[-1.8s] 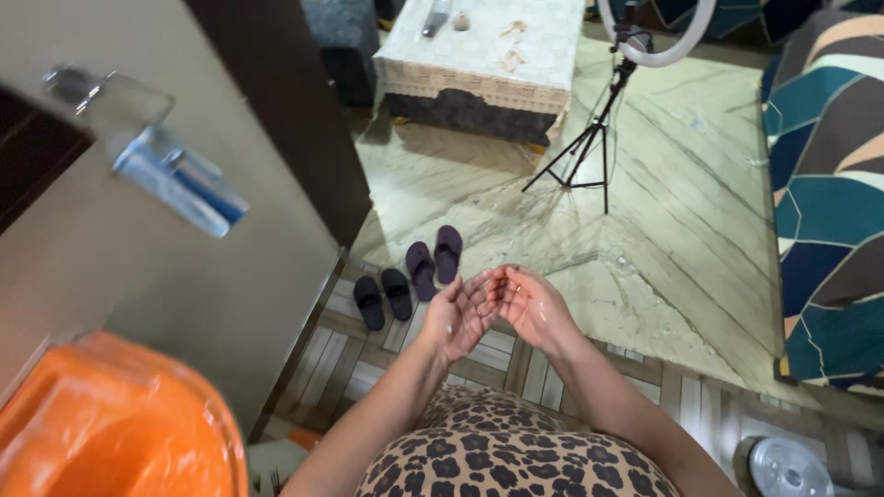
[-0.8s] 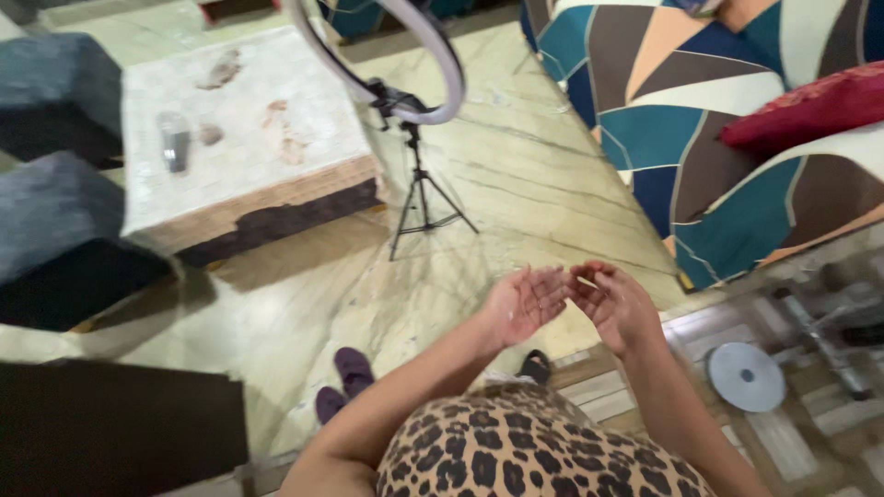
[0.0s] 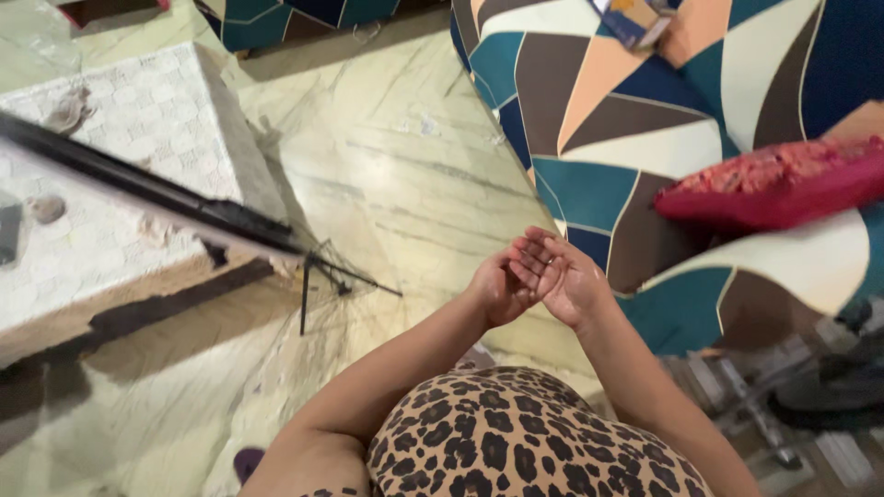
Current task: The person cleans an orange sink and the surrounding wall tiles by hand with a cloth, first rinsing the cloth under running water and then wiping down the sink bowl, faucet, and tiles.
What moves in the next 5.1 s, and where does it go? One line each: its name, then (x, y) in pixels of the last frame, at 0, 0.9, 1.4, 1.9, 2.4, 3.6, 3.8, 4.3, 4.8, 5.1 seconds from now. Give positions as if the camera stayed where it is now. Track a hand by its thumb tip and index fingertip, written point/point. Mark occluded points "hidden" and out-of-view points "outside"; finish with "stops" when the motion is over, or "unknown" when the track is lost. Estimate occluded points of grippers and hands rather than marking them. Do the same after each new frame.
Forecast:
grey cleaning cloth: (66, 109) (66, 109) (66, 109) (66, 109) (66, 109) (95, 116) (118, 100) (162, 68) (227, 123) (271, 181)
left hand: (519, 252)/(542, 243) outside outside outside outside (24, 42)/(38, 51) (40, 31)/(49, 41) (187, 18)/(191, 45) (223, 57)/(222, 84) (271, 130)/(268, 148)
right hand: (552, 241)/(533, 234) outside outside outside outside (48, 79)/(42, 74) (63, 66)/(64, 68) outside/(102, 12) (164, 41)/(169, 84) (198, 119)/(193, 149)

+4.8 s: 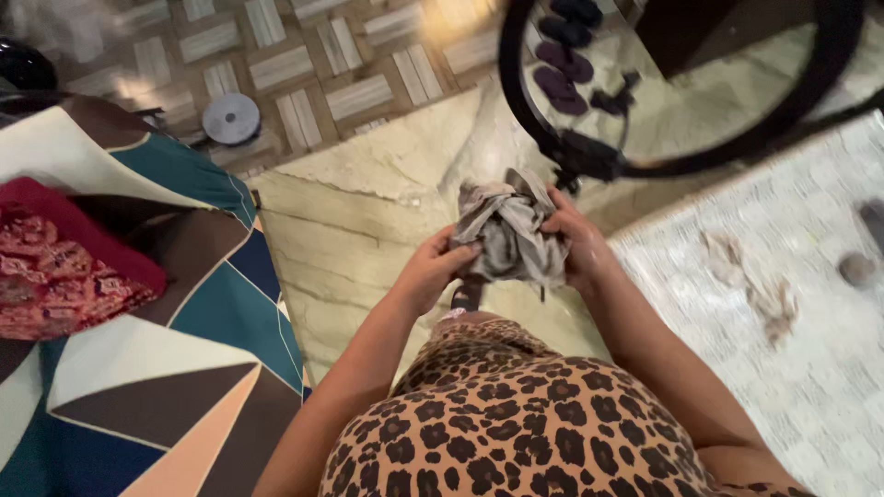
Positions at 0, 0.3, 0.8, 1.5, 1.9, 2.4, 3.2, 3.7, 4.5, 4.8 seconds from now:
grey cleaning cloth: (508, 232) (415, 156) (350, 53) outside outside outside outside outside outside outside
left hand: (473, 249)/(478, 226) (352, 136)/(355, 117) outside outside outside outside outside outside outside outside
right hand: (548, 229)/(529, 181) (468, 143)/(463, 108) (360, 27)/(359, 14) outside outside outside outside outside outside outside

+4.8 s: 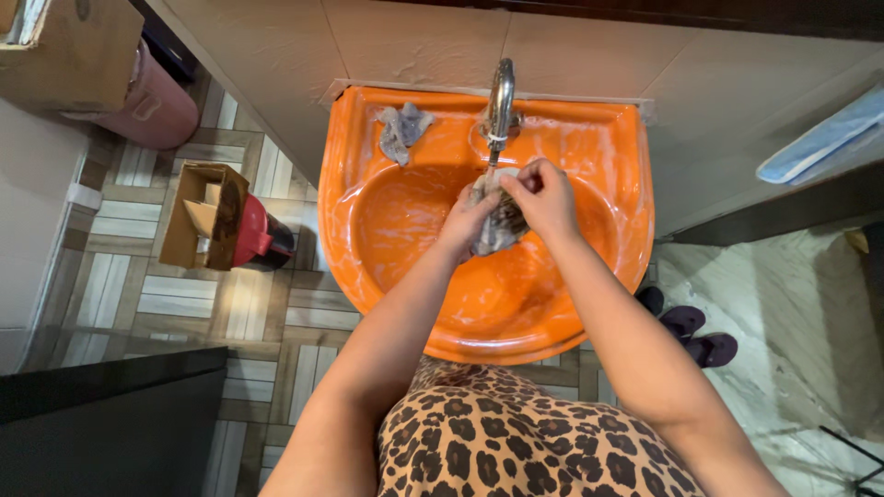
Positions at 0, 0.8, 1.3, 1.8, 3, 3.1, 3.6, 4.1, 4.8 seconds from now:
grey cleaning cloth: (497, 217) (451, 199) (483, 195) (465, 211) (473, 241) (468, 242) (498, 248) (469, 241) (433, 231)
left hand: (491, 198)/(491, 187) (466, 202)/(460, 194) (501, 216)/(484, 184) (480, 225)/(477, 201) (486, 256)/(480, 254) (491, 261)/(478, 253) (529, 295)/(510, 291) (484, 253)/(486, 251) (426, 260)/(417, 231)
right hand: (505, 182)/(524, 180) (466, 183)/(464, 172) (474, 190)/(493, 183) (485, 238)/(463, 192) (507, 112)/(516, 115) (507, 116)/(519, 117) (510, 270)/(489, 262) (508, 239)/(506, 237) (428, 224)/(431, 214)

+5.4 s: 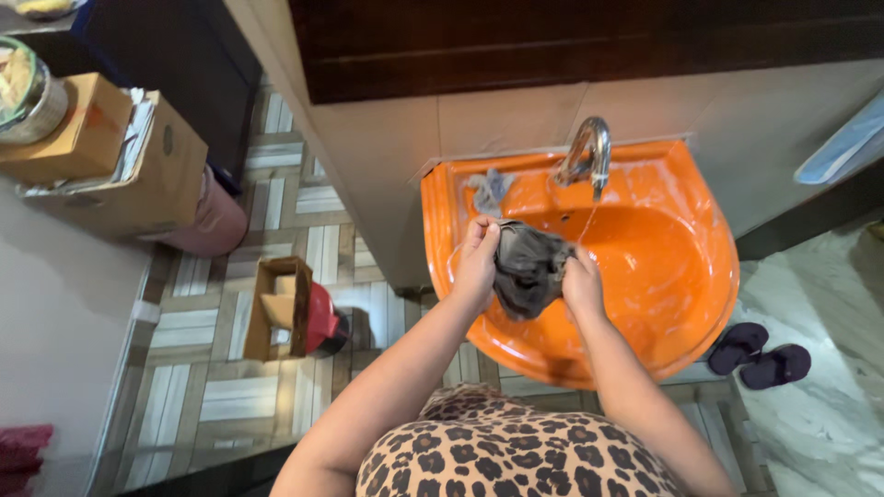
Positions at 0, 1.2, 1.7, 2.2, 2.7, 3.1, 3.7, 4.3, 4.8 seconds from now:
grey cleaning cloth: (529, 268) (599, 128) (497, 158) (541, 169) (429, 172) (535, 152) (345, 154) (424, 153) (369, 128)
left hand: (494, 226)/(497, 224) (407, 223)/(413, 225) (378, 217)/(378, 223) (348, 233)/(349, 244) (319, 217)/(319, 232) (326, 219)/(327, 235) (290, 251)/(290, 261) (351, 291)/(356, 302) (325, 300)/(330, 310)
right hand: (562, 258)/(566, 235) (607, 119)/(633, 146) (518, 151)/(521, 166) (523, 214)/(541, 199) (447, 156)/(440, 153) (562, 158)/(540, 133) (338, 172)/(345, 162) (413, 169)/(430, 154) (372, 151)/(355, 143)

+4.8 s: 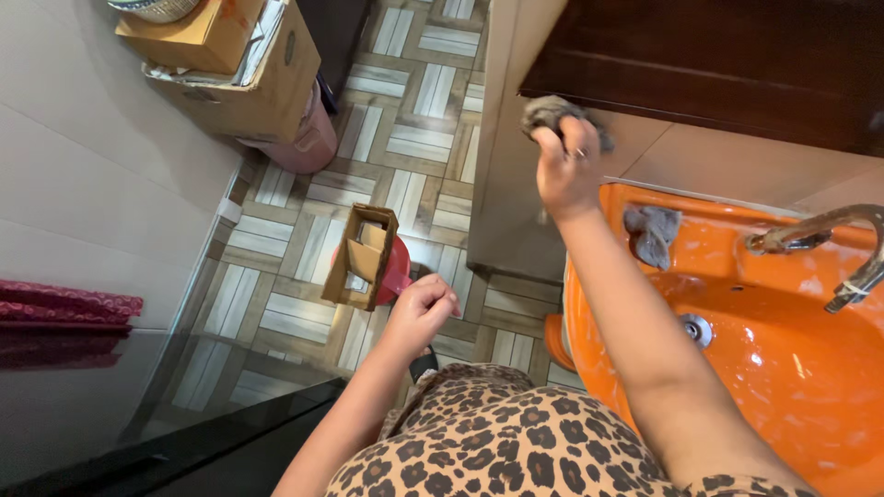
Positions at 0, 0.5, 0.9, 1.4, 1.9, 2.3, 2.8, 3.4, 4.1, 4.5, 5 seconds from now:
grey cleaning cloth: (559, 120) (564, 180) (620, 182) (526, 202) (534, 176) (557, 275) (633, 399) (753, 369) (717, 267) (739, 175) (528, 180)
left hand: (449, 301)/(451, 311) (453, 277)/(454, 289) (462, 279)/(462, 289) (472, 272)/(473, 283) (507, 313)/(510, 321) (544, 310)/(527, 257) (584, 347)/(587, 348) (621, 319)/(615, 315) (644, 373)/(642, 349) (625, 373)/(638, 343) (638, 371)/(639, 328)
right hand: (549, 147)/(538, 136) (568, 200)/(557, 193) (591, 191)/(621, 186) (538, 216)/(537, 204) (545, 199)/(537, 189) (582, 269)/(571, 253) (707, 345)/(630, 347) outside/(813, 349) (725, 269)/(734, 243) (733, 158)/(777, 170) (516, 187)/(545, 173)

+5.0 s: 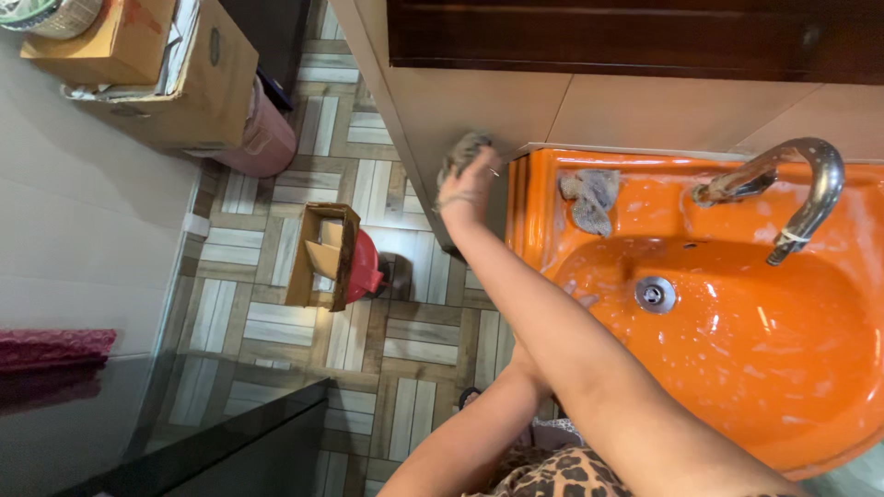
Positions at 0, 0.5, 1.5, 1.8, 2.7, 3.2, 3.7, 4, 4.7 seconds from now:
grey cleaning cloth: (467, 156) (499, 114) (447, 180) (501, 161) (753, 287) (858, 111) (765, 153) (730, 169) (713, 154)
left hand: (593, 346)/(590, 300) (599, 340)/(601, 308) (605, 339)/(601, 307) (582, 344)/(592, 322) (561, 319)/(567, 300) (739, 281)/(779, 256) (799, 111)/(805, 57) (770, 107)/(759, 80) (762, 117)/(755, 100)
right hand: (456, 166)/(483, 146) (487, 138)/(487, 118) (449, 202)/(438, 185) (524, 187)/(508, 178) (760, 316)/(761, 280) (854, 161)/(868, 122) (730, 145)/(696, 121) (745, 164)/(720, 149) (755, 189)/(717, 173)

